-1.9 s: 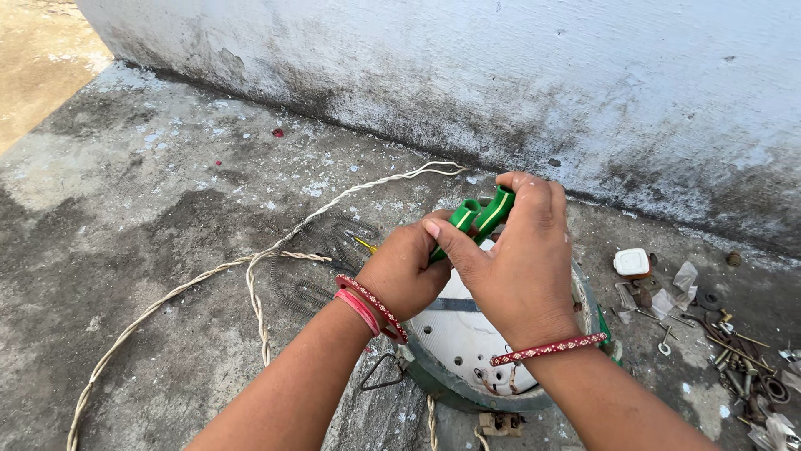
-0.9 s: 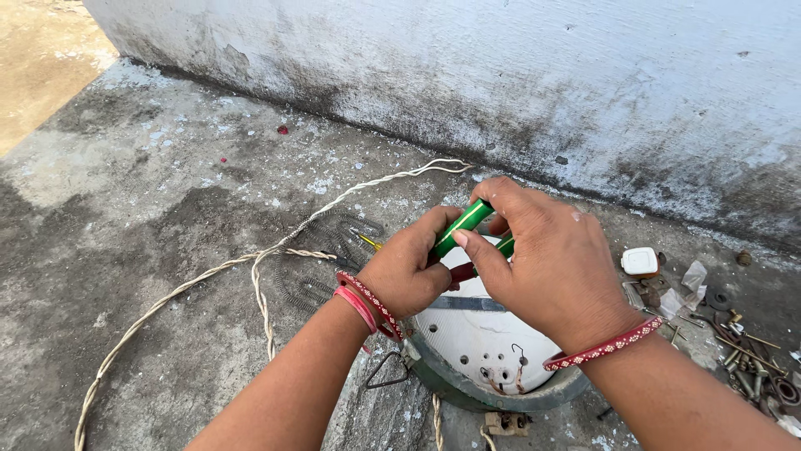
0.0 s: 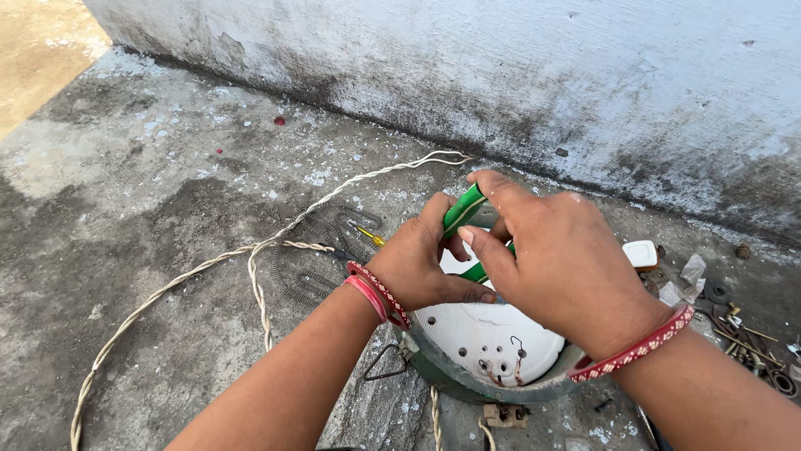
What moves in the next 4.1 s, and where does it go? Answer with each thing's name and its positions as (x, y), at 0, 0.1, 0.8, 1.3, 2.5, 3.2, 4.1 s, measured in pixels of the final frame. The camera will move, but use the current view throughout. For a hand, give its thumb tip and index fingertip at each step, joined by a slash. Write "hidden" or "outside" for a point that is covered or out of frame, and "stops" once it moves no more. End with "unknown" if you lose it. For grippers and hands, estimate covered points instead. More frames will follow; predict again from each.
left hand: (488, 299)/(463, 225) (487, 295)/(460, 222) (482, 284)/(460, 216) (469, 286)/(465, 210) (442, 263)/(455, 205) (465, 273)/(471, 245) (453, 250)/(455, 223)
right hand: (467, 240)/(477, 179) (462, 236)/(464, 175) (443, 202)/(470, 181) (459, 257)/(475, 207) (460, 237)/(450, 213) (502, 257)/(497, 213) (505, 224)/(517, 206)

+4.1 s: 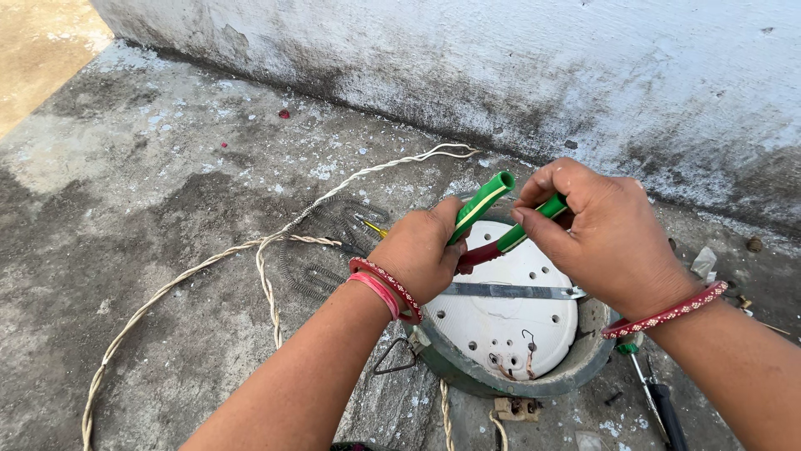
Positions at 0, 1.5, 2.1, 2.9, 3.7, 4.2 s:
pliers with green and red handles: (486, 242) (482, 247) (475, 244) (451, 233) (477, 236) (476, 258)
left hand: (462, 243)/(464, 215) (481, 289)/(469, 202) (477, 297)/(465, 193) (463, 277)/(459, 217) (472, 263)/(478, 228) (461, 256)/(474, 241)
right hand: (517, 216)/(530, 198) (491, 230)/(493, 184) (470, 208)/(499, 182) (450, 268)/(456, 172) (455, 234)/(536, 199) (496, 291)/(450, 238)

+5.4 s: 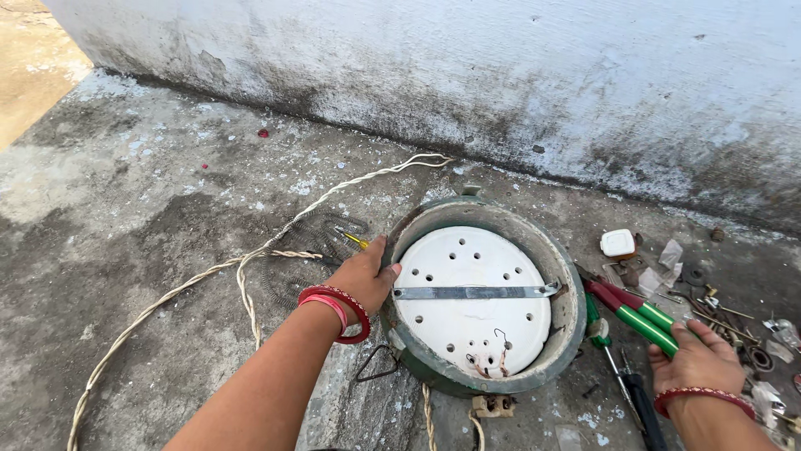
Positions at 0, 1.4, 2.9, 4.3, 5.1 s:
pliers with green and red handles: (633, 312) (612, 320) stops
right hand: (682, 327)/(692, 324) (399, 302)/(401, 291) (397, 300)/(398, 291) (398, 299)/(400, 292) (396, 294)/(406, 298)

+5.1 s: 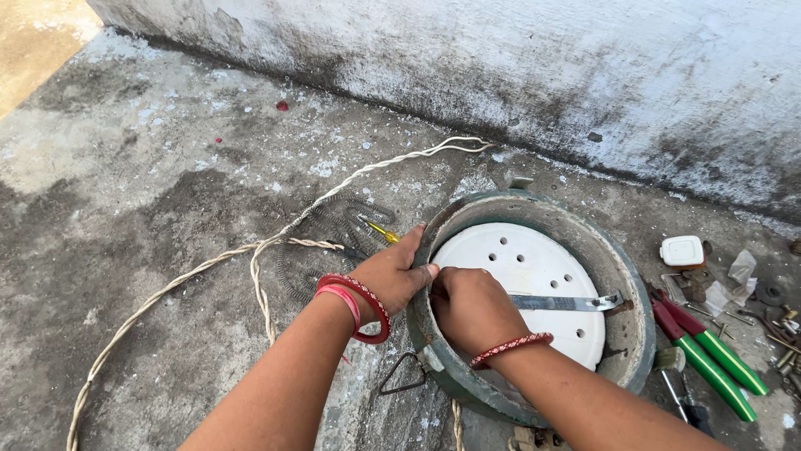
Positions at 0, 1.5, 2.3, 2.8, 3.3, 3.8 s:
right hand: (436, 292)/(446, 296) (440, 298)/(440, 290) (436, 295)/(441, 290) (441, 296)/(447, 293) (434, 298)/(441, 295) (451, 290)/(456, 277)

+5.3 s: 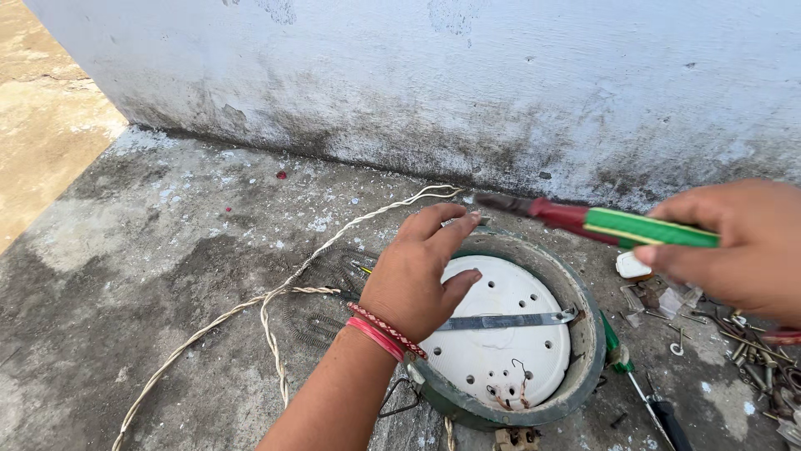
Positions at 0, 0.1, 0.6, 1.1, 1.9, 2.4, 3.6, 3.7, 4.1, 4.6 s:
pliers with green and red handles: (598, 223) (526, 248) (465, 267) (442, 278) (440, 277) (438, 279) (438, 285) (439, 285) (434, 286) (428, 289)
left hand: (475, 279)/(477, 217) (493, 288)/(495, 223) (462, 272)/(449, 270) (434, 275)/(425, 271) (433, 272)/(420, 269) (432, 261)/(418, 251) (436, 268)/(421, 256) (436, 270)/(421, 255) (436, 277)/(421, 269) (406, 275)/(412, 250)
right hand: (665, 264)/(678, 260) (598, 282)/(618, 279) (498, 263)/(484, 239) (462, 276)/(468, 261) (460, 271)/(468, 254) (462, 280)/(480, 263) (460, 288)/(475, 274) (460, 292)/(475, 279) (441, 310)/(417, 224) (407, 296)/(470, 223)

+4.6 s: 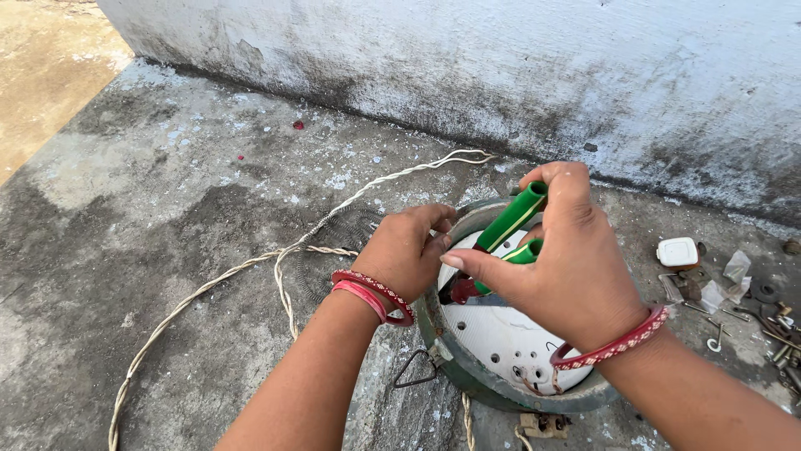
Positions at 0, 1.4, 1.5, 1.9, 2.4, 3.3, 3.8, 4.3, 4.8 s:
pliers with green and red handles: (488, 254) (505, 251) (504, 252) (503, 251) (496, 253) (515, 246) (522, 250) (517, 243) (491, 250)
left hand: (444, 240)/(452, 213) (508, 215)/(515, 198) (505, 218)/(516, 200) (502, 222)/(506, 209) (478, 232)/(486, 206) (528, 295)/(538, 253) (534, 303)/(531, 267) (527, 292)/(523, 260) (487, 297)/(469, 269)
right hand: (455, 262)/(534, 184) (557, 224)/(589, 184) (557, 226)/(590, 185) (550, 229)/(583, 192) (497, 220)/(496, 204) (519, 237)/(502, 186) (547, 266)/(508, 170) (535, 248)/(504, 155) (493, 198)/(491, 179)

